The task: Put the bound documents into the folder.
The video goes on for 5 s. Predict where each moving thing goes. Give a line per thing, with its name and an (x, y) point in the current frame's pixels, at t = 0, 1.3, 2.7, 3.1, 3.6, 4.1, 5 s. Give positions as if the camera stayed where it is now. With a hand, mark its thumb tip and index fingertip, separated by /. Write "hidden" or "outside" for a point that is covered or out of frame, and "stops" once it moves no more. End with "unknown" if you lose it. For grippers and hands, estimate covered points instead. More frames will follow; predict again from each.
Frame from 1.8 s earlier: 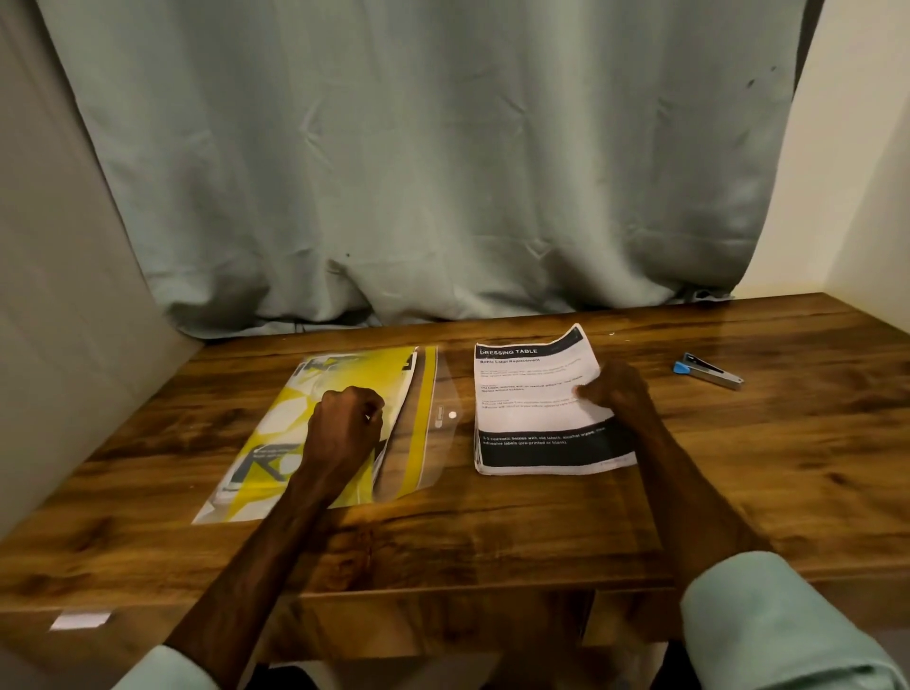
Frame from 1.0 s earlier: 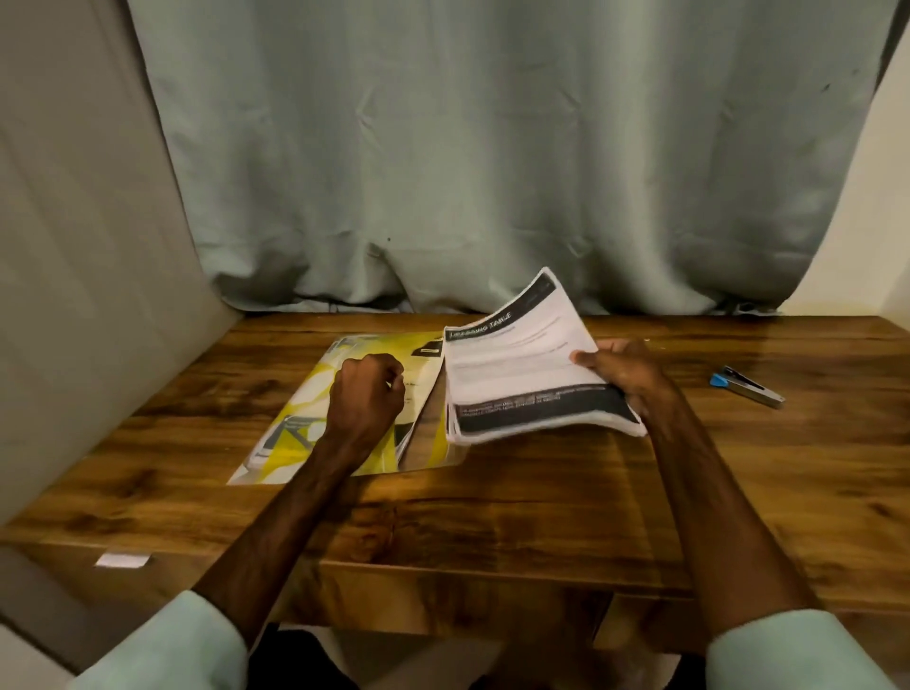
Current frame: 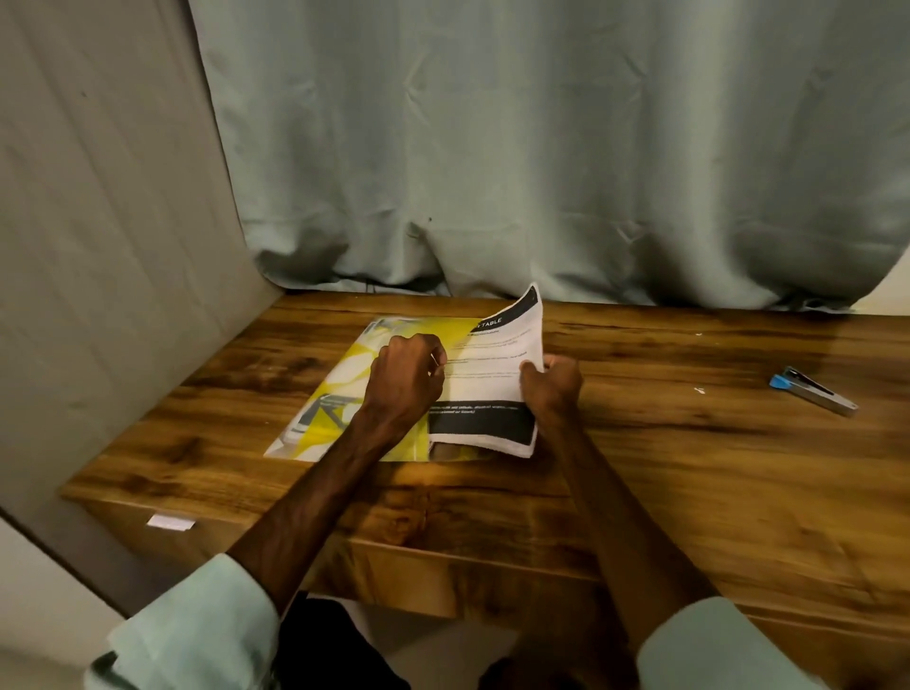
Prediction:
stapled black-and-white documents: (476, 378) (437, 387) (410, 389) (401, 391) (396, 396) stops
left hand: (439, 368)/(442, 366) (440, 372)/(444, 370) (439, 378)/(445, 375) (435, 377)/(439, 375) (437, 384)/(442, 381) (437, 391)/(444, 388) (449, 401)/(435, 399)
right hand: (526, 366)/(532, 364) (465, 385)/(472, 392) (468, 380)/(466, 388) (460, 361)/(475, 347) (455, 361)/(471, 346) (453, 361)/(473, 344) (512, 393)/(529, 387)

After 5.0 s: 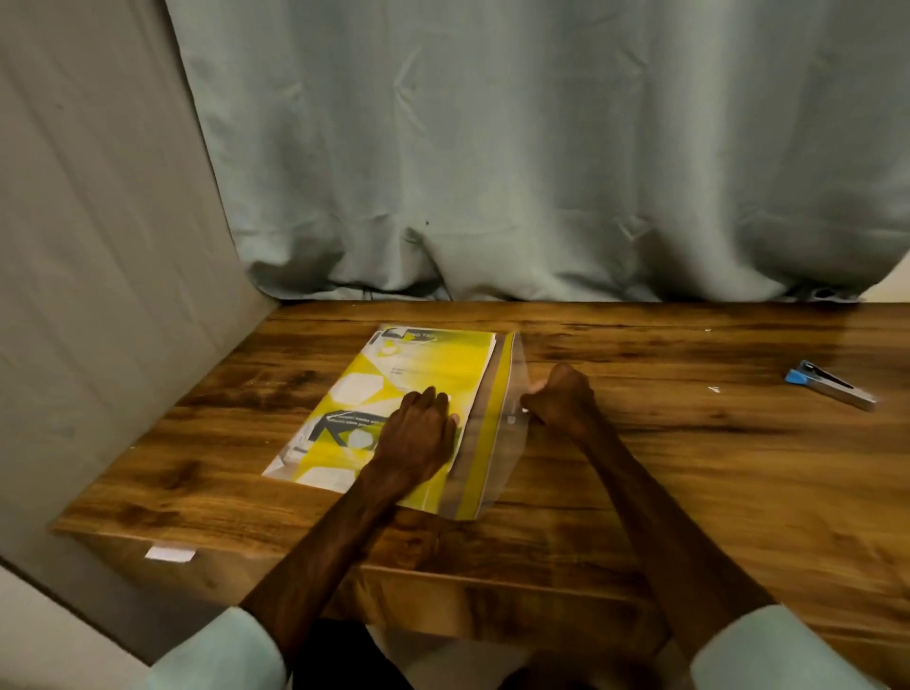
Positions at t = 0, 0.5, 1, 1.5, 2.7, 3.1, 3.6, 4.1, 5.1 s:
stapled black-and-white documents: (400, 411) (501, 426) (520, 425) stops
yellow patterned plastic folder: (398, 415) (514, 430) (532, 431) stops
left hand: (456, 413)/(441, 410) (596, 447)/(545, 416) (614, 456)/(570, 405) (580, 429)/(566, 410) (575, 436)/(554, 412) (573, 437)/(552, 413) (572, 436)/(552, 411) (576, 433)/(554, 411) (573, 436)/(568, 388)
right hand: (520, 401)/(538, 393) (610, 379)/(613, 373) (597, 389)/(596, 385) (591, 401)/(584, 403) (582, 408)/(578, 408) (585, 416)/(574, 409) (570, 439)/(575, 423) (574, 404)/(582, 410) (596, 380)/(597, 382)

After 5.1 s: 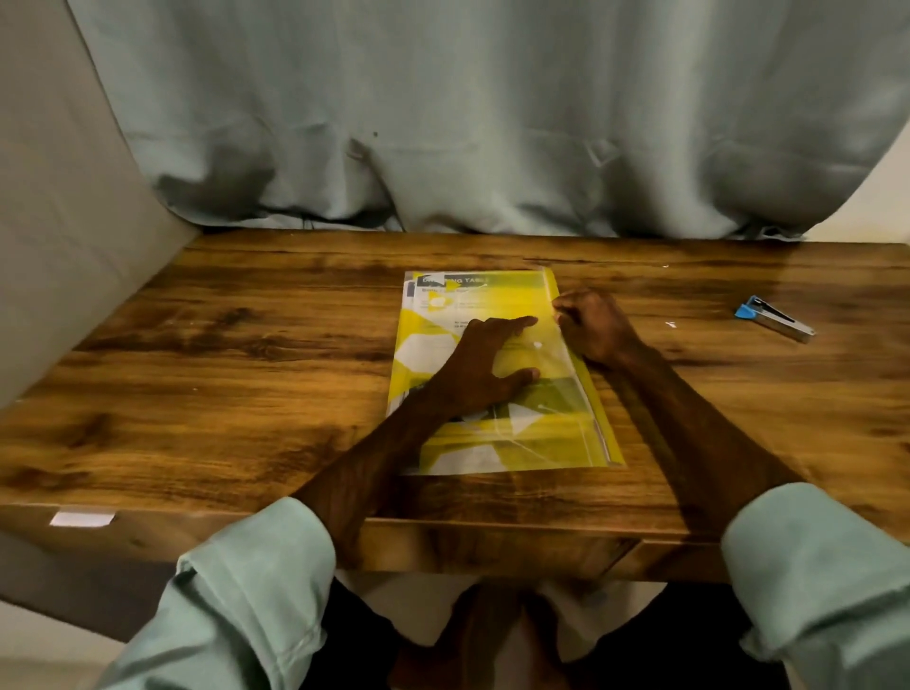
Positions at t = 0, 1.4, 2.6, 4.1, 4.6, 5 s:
stapled black-and-white documents: (481, 363) (480, 360) (190, 325) (188, 338) stops
yellow patterned plastic folder: (492, 367) (488, 361) (205, 326) (196, 339) stops
blue and silver stapler: (773, 319) (773, 319) (773, 319) (773, 319) (779, 315) (689, 328)
left hand: (536, 372)/(531, 323) (509, 343)/(520, 332) (86, 383)/(71, 384) (421, 339)/(404, 323) (640, 351)/(631, 338) (645, 356)/(620, 339)
right hand: (559, 314)/(558, 317) (550, 362)/(558, 363) (230, 328)/(261, 329) (579, 350)/(581, 359) (774, 337)/(793, 322) (688, 336)/(692, 341)

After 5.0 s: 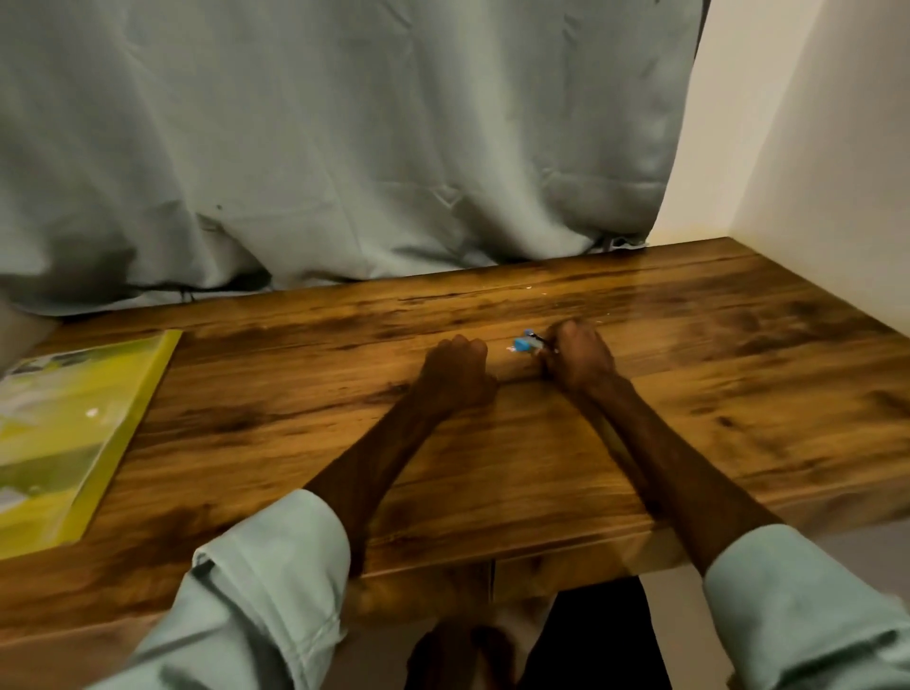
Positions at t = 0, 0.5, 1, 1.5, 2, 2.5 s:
yellow patterned plastic folder: (50, 434) (50, 434) (48, 453) stops
blue and silver stapler: (542, 344) (329, 362) (152, 312) (140, 304) (139, 308) (108, 317)
left hand: (499, 378)/(478, 365) (270, 376)/(259, 374) (159, 370)/(144, 358) (149, 374)/(138, 358) stops
right hand: (541, 352)/(546, 356) (341, 367)/(355, 368) (181, 312)/(199, 313) (172, 307)/(174, 301) (183, 309)/(186, 301) (157, 320)/(157, 312)

